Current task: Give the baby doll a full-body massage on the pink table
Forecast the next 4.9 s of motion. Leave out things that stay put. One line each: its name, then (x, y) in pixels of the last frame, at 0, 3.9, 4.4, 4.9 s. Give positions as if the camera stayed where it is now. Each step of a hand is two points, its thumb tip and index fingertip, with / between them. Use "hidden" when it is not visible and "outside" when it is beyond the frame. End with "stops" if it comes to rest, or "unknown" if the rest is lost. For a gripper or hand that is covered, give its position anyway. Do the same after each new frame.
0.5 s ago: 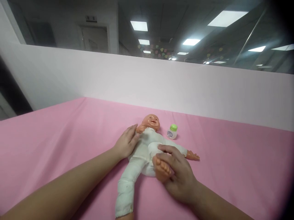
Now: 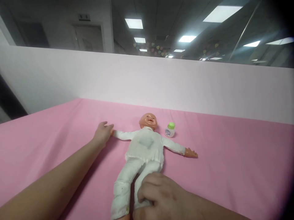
baby doll with white cloth body: (145, 148) (129, 165) (137, 157) (152, 158)
right hand: outside/(140, 217) (163, 155)/(159, 145) (163, 150)/(154, 146) (170, 152)/(168, 155)

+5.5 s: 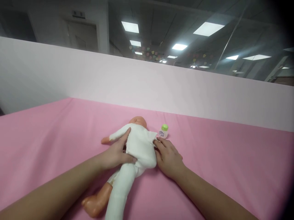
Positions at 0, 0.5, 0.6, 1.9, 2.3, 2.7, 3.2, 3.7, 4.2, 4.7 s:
baby doll with white cloth body: (139, 149) (140, 139) (141, 140) (141, 142) (142, 143) (143, 143) (144, 143) (145, 146) (144, 149) (143, 148)
left hand: (137, 158)/(130, 130) (138, 145)/(149, 149) (139, 145)/(150, 150) (132, 154)/(133, 135) (137, 163)/(141, 153) (137, 162)/(140, 156) (145, 158)/(141, 162) (143, 162)/(141, 164) (143, 159)/(138, 165) (139, 161)/(144, 157)
right hand: (159, 150)/(154, 142) (146, 163)/(153, 136) (145, 164)/(154, 136) (152, 162)/(150, 144) (151, 165)/(146, 156) (150, 167)/(145, 160) (150, 168)/(146, 163) (151, 165)/(149, 163) (149, 161)/(149, 164) (149, 161)/(145, 157)

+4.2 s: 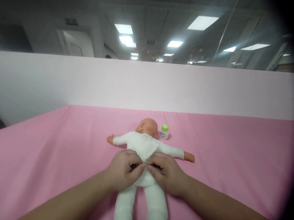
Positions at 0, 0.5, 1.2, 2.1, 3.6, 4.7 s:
baby doll with white cloth body: (144, 153) (143, 153) (145, 154) (144, 157) (144, 159) (144, 160)
left hand: (143, 166)/(138, 172) (140, 167)/(144, 163) (140, 161)/(145, 149) (143, 163)/(145, 162) (143, 161)/(147, 146) (144, 163)/(146, 148)
right hand: (150, 167)/(150, 170) (150, 166)/(146, 163) (150, 167)/(145, 160) (149, 169)/(145, 159) (151, 163)/(147, 146) (149, 164)/(148, 146)

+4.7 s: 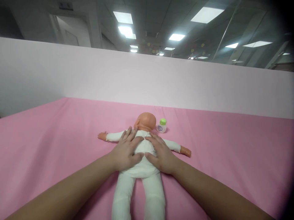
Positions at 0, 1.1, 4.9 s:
baby doll with white cloth body: (141, 151) (140, 152) (142, 161)
left hand: (141, 154)/(143, 140) (133, 138)/(128, 149) (134, 153)/(149, 148)
right hand: (146, 154)/(145, 138) (149, 148)/(147, 139) unknown

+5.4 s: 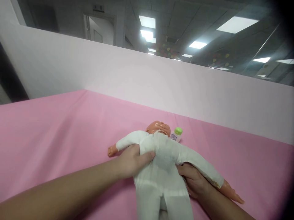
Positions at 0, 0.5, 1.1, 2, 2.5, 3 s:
baby doll with white cloth body: (158, 164) (156, 159) (158, 152) (156, 152) stops

